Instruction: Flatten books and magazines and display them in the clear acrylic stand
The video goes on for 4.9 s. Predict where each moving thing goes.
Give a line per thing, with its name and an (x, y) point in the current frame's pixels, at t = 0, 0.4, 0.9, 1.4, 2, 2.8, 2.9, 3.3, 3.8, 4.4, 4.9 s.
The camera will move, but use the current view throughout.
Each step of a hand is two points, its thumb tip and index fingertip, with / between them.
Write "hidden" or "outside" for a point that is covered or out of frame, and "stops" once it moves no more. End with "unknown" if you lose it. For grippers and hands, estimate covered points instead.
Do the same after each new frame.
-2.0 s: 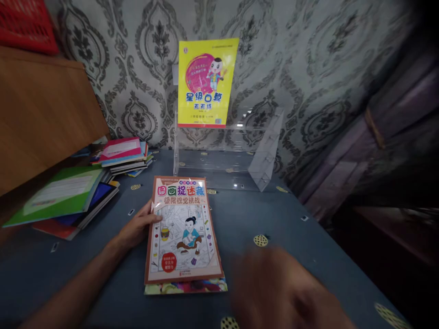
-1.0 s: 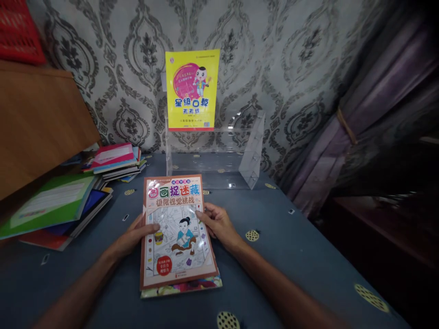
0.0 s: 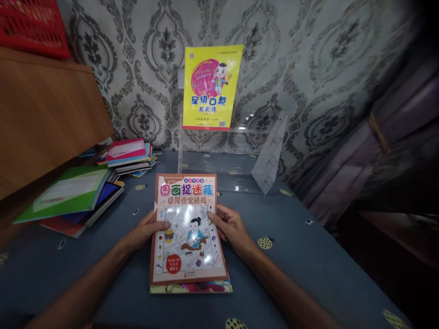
pink-bordered picture puzzle book: (187, 227) (188, 225) (189, 225) (192, 222) (193, 219) (194, 206) (196, 205) (193, 191) (200, 157) (204, 146) (203, 145)
left hand: (171, 224)/(174, 210) (173, 223)/(175, 212) (174, 222)/(176, 212) (176, 231)/(179, 215) (178, 225)/(179, 211) (179, 209)/(180, 201) (176, 207)/(179, 199) (170, 200)/(172, 185) (184, 171)/(183, 156) (183, 160)/(187, 147) (182, 160)/(188, 144)
right hand: (205, 215)/(202, 214) (208, 212)/(203, 211) (209, 211)/(203, 212) (214, 207)/(207, 207) (213, 221)/(203, 213) (212, 216)/(203, 214) (213, 218)/(204, 214) (210, 204)/(204, 206) (213, 173)/(210, 173) (218, 160)/(217, 162) (217, 160)/(219, 161)

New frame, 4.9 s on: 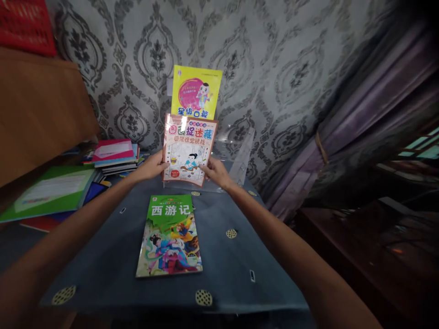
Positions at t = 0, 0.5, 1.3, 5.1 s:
pink-bordered picture puzzle book: (187, 151) (190, 155) (202, 69) (194, 105)
left hand: (169, 163)/(174, 149) (169, 169)/(176, 157) (177, 92)/(182, 79) (177, 108)/(175, 106)
right hand: (198, 165)/(200, 165) (198, 170)/(201, 171) (216, 94)/(215, 97) (212, 111)/(217, 101)

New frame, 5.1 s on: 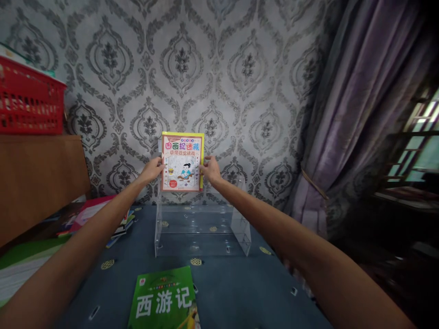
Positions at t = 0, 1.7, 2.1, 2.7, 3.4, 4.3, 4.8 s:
right hand: (199, 166)/(202, 158) (199, 168)/(200, 165) (206, 173)/(203, 168) (177, 297)/(173, 275) (134, 319)/(137, 288) (186, 267)/(179, 257) (184, 273)/(178, 263)

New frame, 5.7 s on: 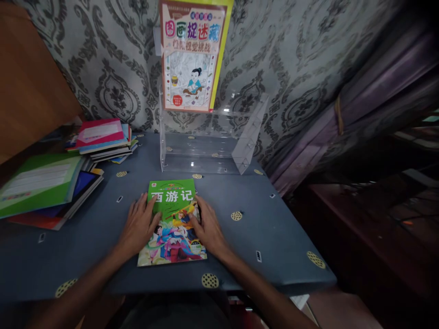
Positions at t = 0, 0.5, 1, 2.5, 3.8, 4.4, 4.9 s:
green Journey to the West book: (172, 221) (171, 219) (165, 195) (171, 226) (173, 177) (174, 177) (173, 171)
left hand: (158, 212)/(157, 197) (156, 202)/(151, 189) (145, 189)/(145, 173) (158, 240)/(184, 235) (144, 167)/(153, 173) (159, 179)/(159, 176) (158, 178)/(155, 174)
right hand: (191, 214)/(192, 196) (192, 217)/(193, 200) (189, 198)/(184, 189) (182, 228)/(178, 209) (193, 185)/(190, 181) (193, 192)/(190, 181) (192, 185)/(192, 173)

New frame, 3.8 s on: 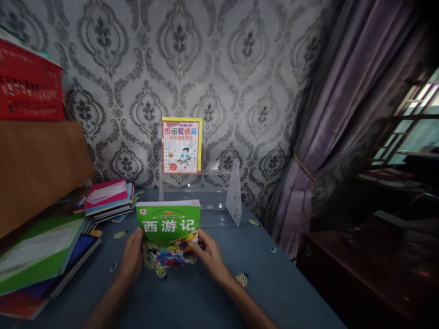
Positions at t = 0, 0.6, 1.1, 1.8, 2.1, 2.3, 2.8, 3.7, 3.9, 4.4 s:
green Journey to the West book: (169, 235) (170, 235) (170, 228) (171, 188) (176, 172) (177, 169) (182, 127) (185, 136) (185, 138) (184, 140)
left hand: (144, 226)/(151, 232) (156, 238)/(156, 234) (155, 236)/(152, 232) (158, 197)/(155, 191) (162, 181)/(159, 175) (164, 181)/(161, 173) (167, 141)/(162, 133) (173, 144)/(172, 139) (171, 145)/(170, 141) (171, 147)/(169, 146)
right hand: (188, 242)/(185, 238) (188, 251)/(185, 238) (188, 243)/(187, 229) (189, 203)/(189, 193) (193, 186)/(193, 176) (194, 185)/(195, 175) (199, 146)/(200, 137) unknown

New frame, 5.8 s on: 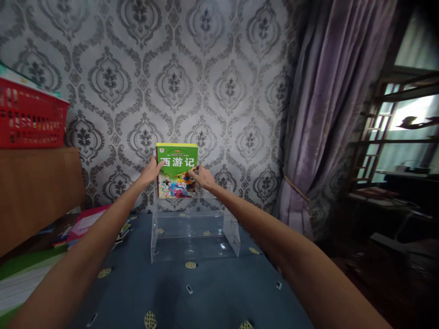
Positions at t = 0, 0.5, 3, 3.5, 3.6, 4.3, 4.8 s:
left hand: (163, 161)/(160, 158) (163, 166)/(161, 162) (162, 183)/(165, 177) unknown

